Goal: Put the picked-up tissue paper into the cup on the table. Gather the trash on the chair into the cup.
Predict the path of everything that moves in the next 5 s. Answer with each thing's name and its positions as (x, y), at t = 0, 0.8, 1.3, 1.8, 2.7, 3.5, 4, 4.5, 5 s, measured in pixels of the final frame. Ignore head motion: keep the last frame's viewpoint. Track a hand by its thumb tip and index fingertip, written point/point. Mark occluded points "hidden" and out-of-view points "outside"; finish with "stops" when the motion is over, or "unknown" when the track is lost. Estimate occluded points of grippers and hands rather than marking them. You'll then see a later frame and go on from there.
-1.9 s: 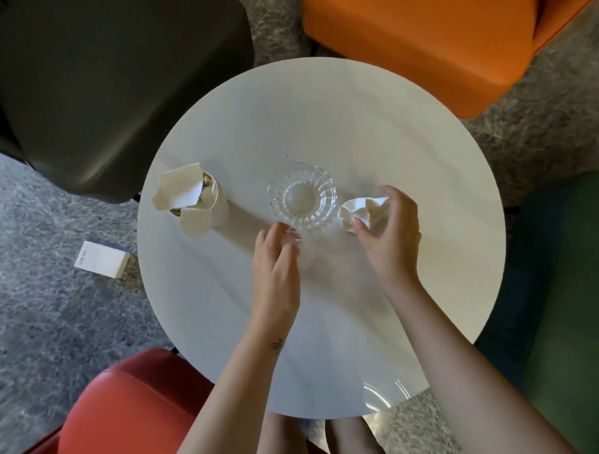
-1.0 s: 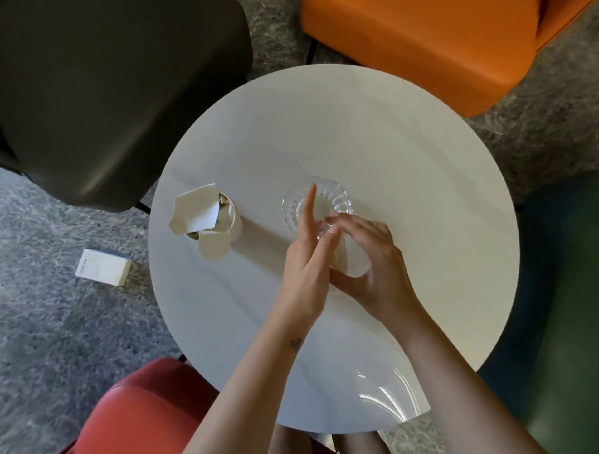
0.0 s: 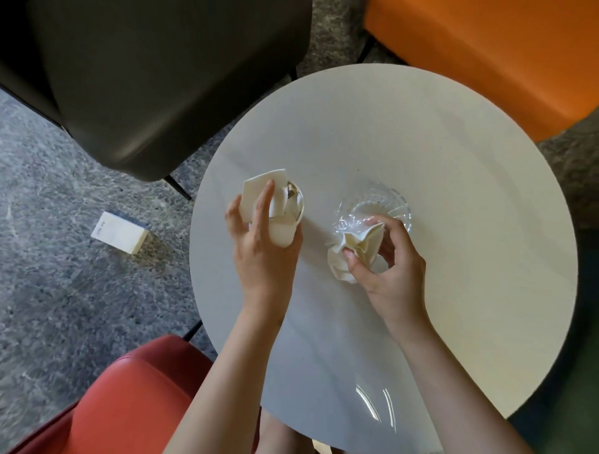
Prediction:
stacked paper cups stuffed with paper: (278, 206) (560, 122) outside outside outside outside outside outside outside
crushed white paper cup: (356, 254) (592, 244) outside outside outside outside stops
clear plastic wrapper: (351, 226) outside outside outside outside outside stops
left hand: (300, 224)/(273, 181) (540, 186)/(593, 68) outside outside outside outside outside outside outside
right hand: (345, 250)/(366, 224) outside outside outside outside outside outside outside outside

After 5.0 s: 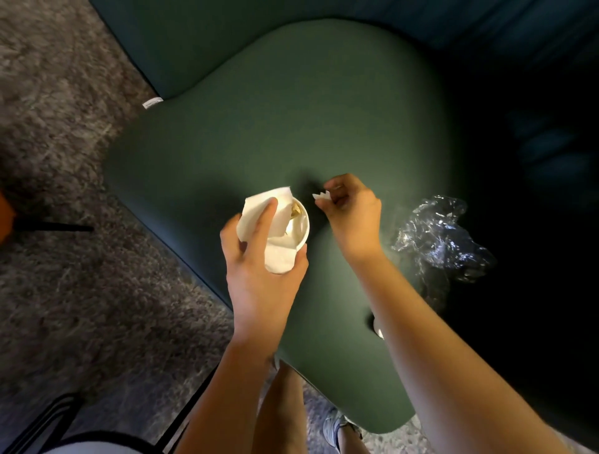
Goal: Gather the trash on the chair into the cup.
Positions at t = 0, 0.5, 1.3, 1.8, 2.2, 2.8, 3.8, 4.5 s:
stacked paper cups stuffed with paper: (279, 227) (377, 339) (357, 404) (354, 356) (364, 268) (377, 225) hidden hidden
crushed white paper cup: (378, 327) (378, 327) (378, 327) (393, 316) (412, 248) (407, 238) hidden hidden
clear plastic wrapper: (442, 242) (442, 242) (442, 242) (442, 242) (442, 242) (422, 216) hidden hidden
small white paper scrap: (322, 196) (415, 346) hidden hidden hidden hidden hidden hidden
left hand: (301, 257)/(275, 206) (408, 363)/(390, 315) (379, 426)/(361, 393) (373, 383)/(357, 341) (380, 303)/(367, 248) (391, 262)/(383, 203) unknown
right hand: (318, 198)/(323, 193) (389, 348)/(417, 341) (393, 366)/(442, 312) (387, 321)/(404, 307) (403, 250)/(425, 248) (397, 238)/(412, 228) unknown

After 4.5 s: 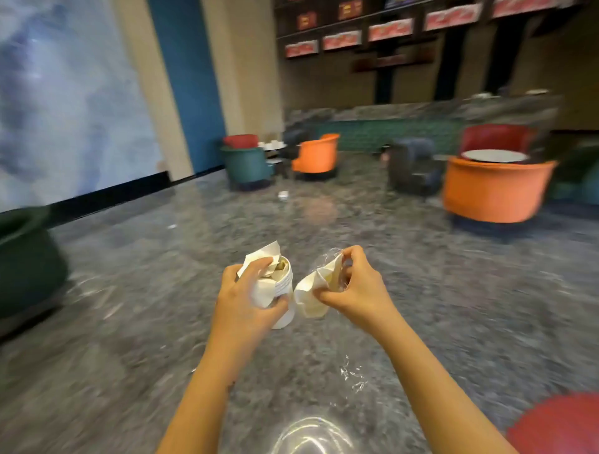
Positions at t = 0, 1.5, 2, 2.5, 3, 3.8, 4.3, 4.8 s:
stacked paper cups stuffed with paper: (271, 281) outside outside outside outside outside outside outside
crushed white paper cup: (318, 287) outside outside outside outside outside outside outside
clear plastic wrapper: (332, 259) outside outside outside outside outside outside outside
left hand: (286, 297)/(280, 260) outside outside outside outside outside outside outside
right hand: (313, 289)/(333, 265) outside outside outside outside outside outside outside

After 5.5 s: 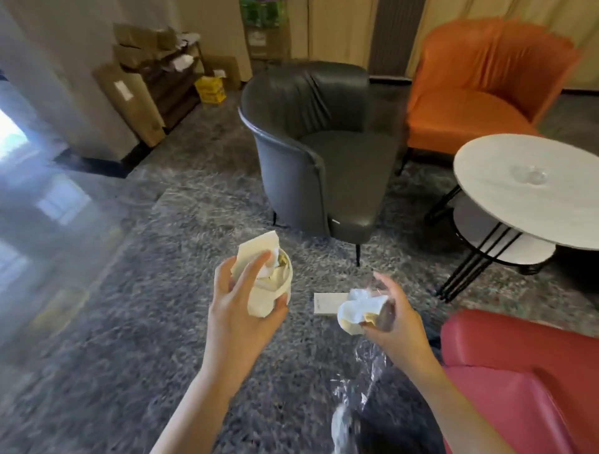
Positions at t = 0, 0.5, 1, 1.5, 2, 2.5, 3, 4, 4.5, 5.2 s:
stacked paper cups stuffed with paper: (266, 274) (310, 253) (308, 292) (308, 309) (312, 307) (311, 306) (306, 287) (361, 150) outside hidden
crushed white paper cup: (361, 313) (347, 269) (336, 299) (334, 296) (330, 302) (328, 302) (329, 290) (395, 188) outside hidden
clear plastic wrapper: (365, 360) (356, 288) (343, 304) (340, 314) (335, 322) (332, 322) (327, 303) (373, 211) outside hidden
torn white paper piece: (361, 301) (346, 266) (335, 297) (333, 294) (330, 299) (327, 299) hidden hidden hidden hidden
small white cardboard box: (332, 303) (332, 303) (332, 303) (332, 303) (325, 303) (324, 301) (329, 277) (409, 173) outside hidden
left hand: (283, 302)/(274, 254) (318, 267)/(314, 245) (314, 303)/(310, 286) (314, 319)/(311, 302) (318, 318)/(314, 301) (317, 315)/(313, 300) (311, 294)/(307, 281) (365, 174)/(371, 140) outside unknown
right hand: (356, 326)/(367, 277) (345, 278)/(346, 264) (334, 304)/(336, 294) (333, 300)/(334, 289) (329, 306)/(331, 298) (326, 304)/(329, 298) (328, 295)/(332, 285) (392, 204)/(405, 181) outside unknown

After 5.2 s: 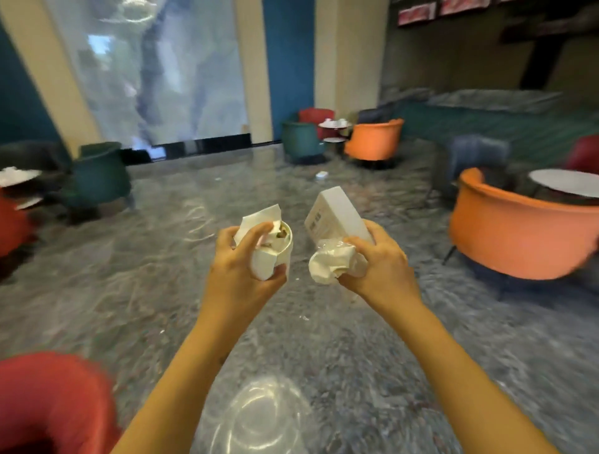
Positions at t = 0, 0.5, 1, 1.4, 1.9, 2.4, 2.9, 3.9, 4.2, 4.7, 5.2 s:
stacked paper cups stuffed with paper: (268, 242) (393, 144) (420, 116) (415, 107) (408, 101) (409, 97) (415, 91) (454, 89) (465, 88) (483, 95) (489, 113)
crushed white paper cup: (335, 264) (422, 164) (438, 129) (430, 118) (422, 107) (421, 103) (425, 98) (460, 97) (472, 95) (489, 102) (493, 118)
clear plastic wrapper: (333, 249) (423, 178) (436, 143) (428, 130) (420, 117) (419, 110) (421, 104) (457, 101) (467, 100) (485, 105) (489, 120)
small white cardboard box: (339, 227) (430, 143) (445, 114) (435, 106) (426, 98) (424, 95) (426, 91) (462, 91) (473, 90) (491, 96) (496, 115)
left hand: (283, 269)/(273, 226) (397, 160)/(397, 140) (422, 126)/(422, 113) (417, 113)/(417, 104) (409, 107)/(409, 99) (410, 101)/(411, 95) (415, 97)/(417, 91) (455, 94)/(457, 90) (466, 93)/(469, 89) (483, 100)/(485, 96) (489, 117)/(490, 114)
right hand: (334, 272)/(338, 242) (422, 169)/(425, 156) (440, 133)/(442, 125) (432, 119)/(434, 113) (423, 108)/(426, 103) (421, 103)/(424, 100) (424, 98)/(428, 95) (460, 97)/(464, 94) (471, 96)/(476, 93) (488, 103)/(492, 100) (492, 119)/(496, 118)

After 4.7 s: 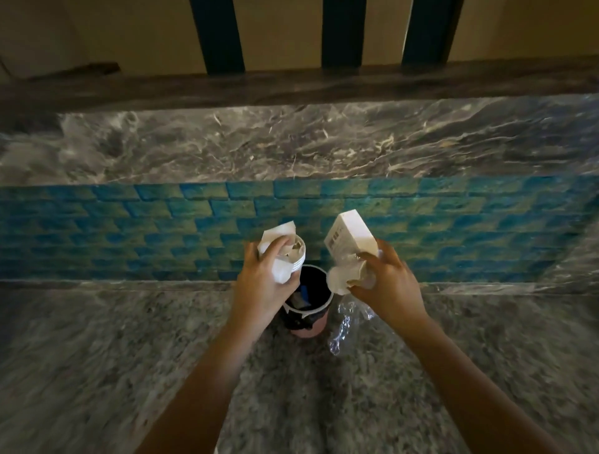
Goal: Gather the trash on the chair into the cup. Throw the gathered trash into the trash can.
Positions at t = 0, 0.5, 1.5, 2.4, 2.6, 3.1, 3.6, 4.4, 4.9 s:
stacked paper cups stuffed with paper: (285, 252) (290, 226) (298, 280) (288, 266) (288, 266) hidden hidden hidden hidden
crushed white paper cup: (347, 276) (319, 243) (308, 289) hidden hidden hidden hidden hidden hidden
clear plastic wrapper: (345, 323) (312, 262) (306, 284) hidden hidden hidden hidden hidden hidden
small white cardboard box: (352, 245) (320, 224) (313, 277) (302, 250) (302, 250) hidden hidden hidden hidden
left hand: (298, 276)/(290, 238) (298, 241)/(291, 224) (303, 287)/(297, 278) (272, 218)/(265, 215) (235, 184)/(227, 180) (18, 122)/outside unknown
right hand: (349, 290)/(356, 256) (319, 251)/(325, 237) (309, 287)/(313, 277) (280, 217)/(279, 213) (243, 182)/(239, 180) (34, 115)/(20, 111) unknown

